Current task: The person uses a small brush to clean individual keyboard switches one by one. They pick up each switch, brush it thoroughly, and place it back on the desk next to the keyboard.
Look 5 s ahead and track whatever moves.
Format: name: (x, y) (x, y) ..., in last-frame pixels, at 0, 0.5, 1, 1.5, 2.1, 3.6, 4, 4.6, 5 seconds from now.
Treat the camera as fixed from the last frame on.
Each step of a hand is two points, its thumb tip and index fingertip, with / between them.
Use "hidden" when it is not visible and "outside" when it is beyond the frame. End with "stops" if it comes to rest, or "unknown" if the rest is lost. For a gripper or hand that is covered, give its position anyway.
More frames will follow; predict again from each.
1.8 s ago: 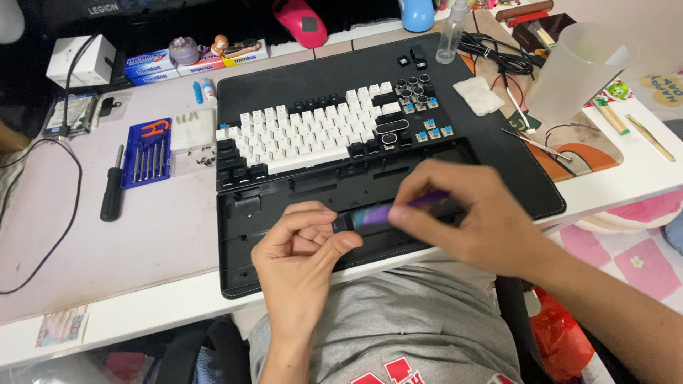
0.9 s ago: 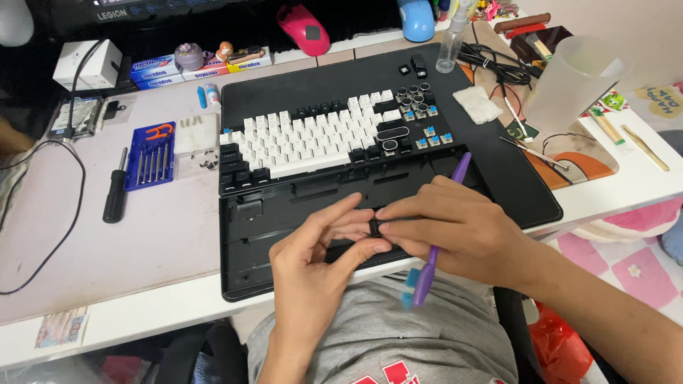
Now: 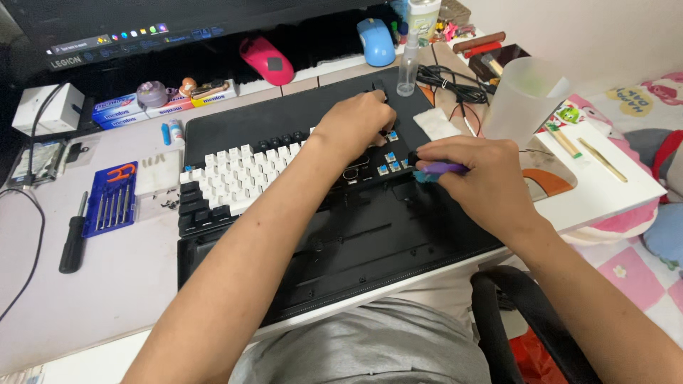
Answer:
purple toothbrush: (461, 169) (454, 173) (422, 140) (411, 133) (414, 127) (461, 208) (447, 197) (398, 248) (403, 249)
black keycap: (414, 160) (409, 162) hidden hidden hidden (381, 142) stops
black keycap: (363, 97) (363, 97) (363, 97) (363, 97) (363, 97) (361, 90) (359, 176) (347, 258) (341, 266)
left hand: (381, 141)/(384, 127) (374, 130)/(380, 114) (367, 148)/(369, 140) (359, 146)/(366, 145) (358, 147)/(362, 145) (356, 98)/(369, 83) (353, 193)/(358, 149) (362, 267)/(347, 248) (350, 272)/(331, 242)
right hand: (428, 166)/(419, 158) (429, 170)/(416, 158) (400, 139)/(387, 133) (393, 142)/(384, 141) (397, 137)/(399, 145) (426, 223)/(412, 204) (432, 202)/(416, 187) (381, 248)/(383, 244) (372, 254)/(375, 253)

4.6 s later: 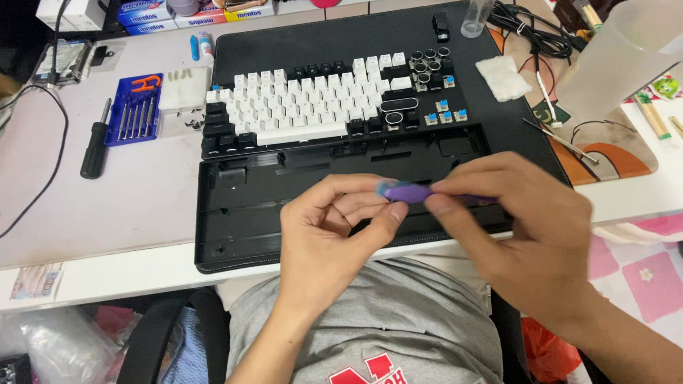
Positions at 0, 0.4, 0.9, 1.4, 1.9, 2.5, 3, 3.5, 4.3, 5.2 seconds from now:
purple toothbrush: (454, 196) (460, 198) (461, 193) (460, 195) (459, 182) (460, 182) (454, 199) (460, 186) (483, 182) (466, 229)
black keycap: (388, 198) (378, 208) (383, 204) (383, 201) (382, 199) (380, 199) (386, 202) (374, 197) (389, 203) (403, 216)
left hand: (403, 213)/(389, 188) (387, 216)/(370, 180) (391, 232)/(381, 198) (388, 212)/(375, 157) (387, 214)/(367, 158) (389, 214)/(355, 163) (394, 218)/(367, 172) (382, 212)/(370, 196) (392, 214)/(370, 150) (406, 213)/(392, 178)
right hand: (432, 194)/(438, 188) (419, 199)/(424, 197) (427, 196)/(437, 187) (434, 194)/(440, 188) (432, 183)/(437, 181) (432, 180)/(437, 177) (417, 199)/(425, 195) (436, 185)/(438, 183) (425, 194)/(431, 187) (413, 228)/(403, 211)

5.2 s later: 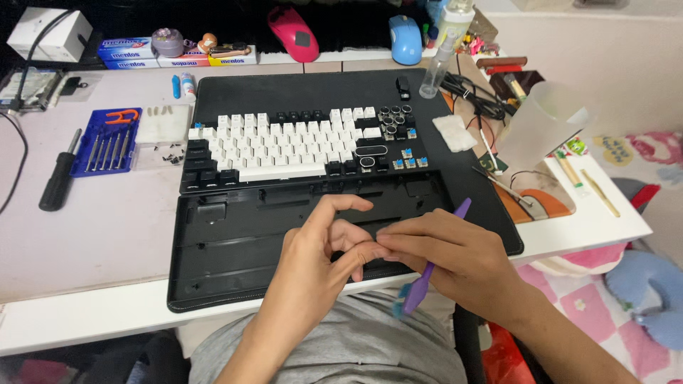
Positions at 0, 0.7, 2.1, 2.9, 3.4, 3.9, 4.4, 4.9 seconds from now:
purple toothbrush: (435, 258) (452, 132) (495, 199) (491, 206) (403, 64) (399, 71) (346, 152) (365, 220)
black keycap: (382, 247) (419, 133) (413, 133) stops
black keycap: (404, 95) (404, 95) (404, 95) (404, 95) (383, 111) (350, 135) (293, 176) (285, 242)
left hand: (384, 245)/(371, 214) (366, 235)/(372, 220) (421, 107)/(414, 81) (341, 86)/(347, 78) (234, 223)/(246, 207) (206, 248)/(221, 215) (230, 248)/(224, 215) (292, 258)/(283, 233)
right hand: (391, 258)/(382, 243) (425, 133)/(426, 126) (468, 196)/(458, 168) (468, 209)/(453, 182) (400, 68)/(401, 65) (414, 82)/(414, 72) (301, 173)/(290, 156) (328, 254)/(319, 198)

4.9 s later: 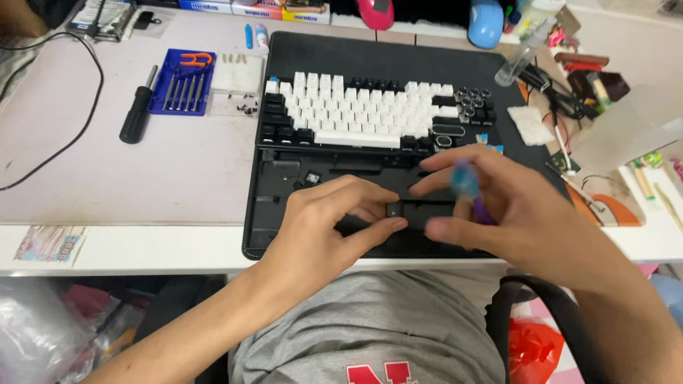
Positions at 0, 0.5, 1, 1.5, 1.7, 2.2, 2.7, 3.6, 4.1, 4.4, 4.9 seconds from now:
purple toothbrush: (477, 201) (467, 223) (469, 219) (483, 213) (462, 225) (468, 212) (475, 214) (441, 225) (449, 216) (445, 219) (455, 209)
black keycap: (394, 210) (398, 225) (398, 226) (401, 225) (402, 222) (393, 215) (394, 219) (386, 225) (384, 212) (383, 218) (384, 224)
left hand: (402, 227)/(395, 202) (387, 239)/(391, 182) (388, 241)/(381, 176) (394, 241)/(393, 197) (391, 239)/(393, 198) (383, 234)/(377, 181) (382, 227)/(382, 184) (392, 240)/(393, 210) (383, 225)/(385, 198) (387, 237)/(370, 209) (390, 247)/(364, 220)
right hand: (432, 229)/(422, 171) (415, 230)/(424, 214) (406, 224)/(422, 223) (424, 204)/(442, 208) (411, 224)/(425, 222) (421, 206)/(436, 209) (413, 209)/(432, 213) (401, 221)/(415, 222) (416, 208)/(427, 211) (414, 211)/(423, 214) (430, 197)/(431, 198)

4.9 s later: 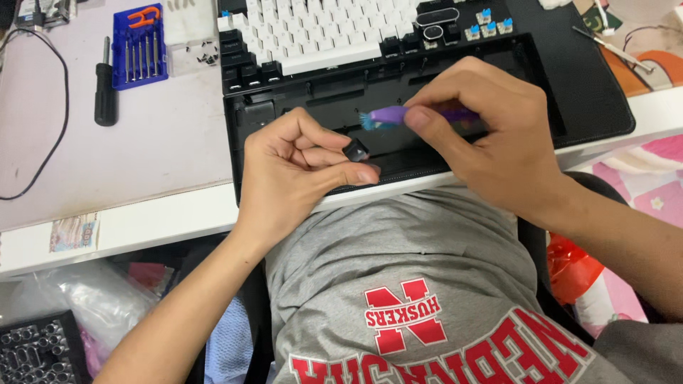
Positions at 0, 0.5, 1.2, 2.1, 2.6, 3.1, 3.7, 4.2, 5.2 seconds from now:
purple toothbrush: (443, 113) (432, 173) (474, 129) (541, 26) (539, 26) (547, 22) (549, 24) (532, 37) (458, 131)
black keycap: (355, 150) (368, 168) (419, 109) hidden hidden (479, 36) (481, 36) (483, 33) (492, 23)
black keycap: (283, 131) (283, 131) (283, 131) (283, 131) (281, 131) (279, 131) (267, 114) (337, 137) (362, 165)
left hand: (374, 175)/(341, 152) (383, 197)/(359, 168) (376, 163)/(378, 157) (397, 183)/(402, 177) (362, 163)/(365, 156) (275, 135)/(275, 109) (265, 123)/(277, 104) (327, 140)/(324, 143) (370, 188)/(347, 158)
right hand: (410, 107)/(412, 108) (383, 178)/(373, 155) (411, 125)/(409, 94) (493, 38)/(482, 27) (517, 33)/(484, 26) (518, 30)/(487, 36) (530, 29)/(481, 28) (469, 81)/(466, 3) (409, 142)/(410, 135)

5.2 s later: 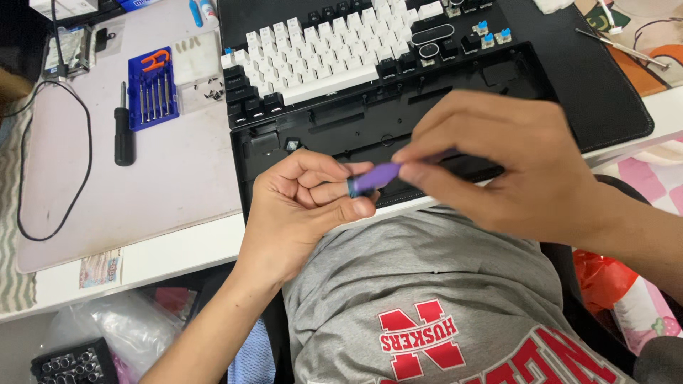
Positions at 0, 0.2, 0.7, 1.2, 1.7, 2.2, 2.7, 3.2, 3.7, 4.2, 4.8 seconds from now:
purple toothbrush: (448, 153) (458, 130) (459, 128) (467, 118) (460, 124) (449, 136) (447, 163) (487, 106) outside outside (463, 167)
black keycap: (360, 188) (355, 181) (351, 176) (352, 170) (363, 179) (360, 176) (367, 183) (417, 108) (455, 51) (485, 6) (463, 23)
black keycap: (292, 145) (292, 145) (292, 145) (292, 145) (292, 145) (292, 145) (292, 145) (292, 145) (303, 146) (302, 145) (319, 148)
left hand: (368, 210)/(344, 182) (365, 204)/(339, 178) (360, 198)/(336, 175) (349, 186)/(346, 163) (370, 198)/(353, 149) (367, 193)/(358, 162) (381, 195)/(356, 184) (386, 196)/(366, 164) (300, 160)/(298, 144) (303, 155)/(304, 116) (315, 160)/(327, 127)
right hand: (400, 166)/(401, 159) (405, 146)/(410, 142) (407, 150)/(409, 144) (405, 152)/(413, 150) (407, 152)/(411, 146) (401, 162)/(402, 154) (399, 191)/(396, 174) (451, 109)/(436, 113) (490, 22)/(490, 15) (497, 28)/(480, 5) (438, 186)/(405, 163)

